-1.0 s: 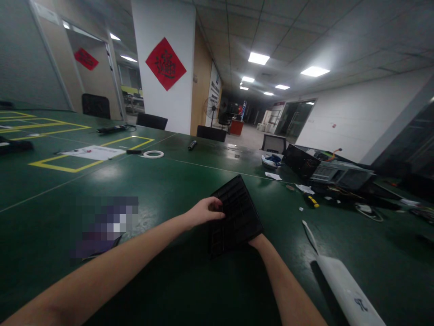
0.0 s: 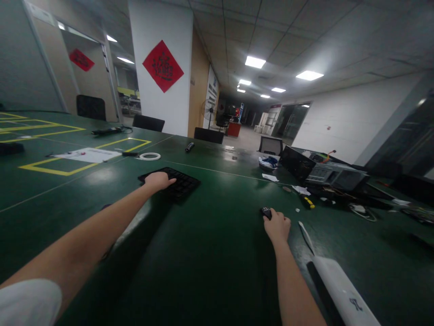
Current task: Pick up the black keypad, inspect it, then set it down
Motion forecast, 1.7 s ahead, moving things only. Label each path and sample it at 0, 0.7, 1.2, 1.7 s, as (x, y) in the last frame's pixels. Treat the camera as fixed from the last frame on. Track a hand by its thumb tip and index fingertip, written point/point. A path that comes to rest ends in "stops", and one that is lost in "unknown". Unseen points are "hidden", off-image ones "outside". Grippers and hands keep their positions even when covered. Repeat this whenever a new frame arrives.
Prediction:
left hand: (173, 181)/(164, 183) (113, 187)/(107, 185) (156, 171)/(149, 176) (171, 187)/(165, 186)

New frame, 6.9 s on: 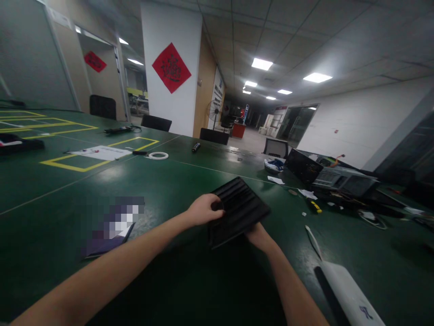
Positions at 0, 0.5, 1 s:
black keypad: (235, 212) (171, 181) (172, 181)
left hand: (221, 212)/(220, 206) (176, 183)/(167, 184) (128, 181)/(131, 169)
right hand: (237, 223)/(235, 208) (286, 221)/(288, 214) (282, 222)/(288, 217)

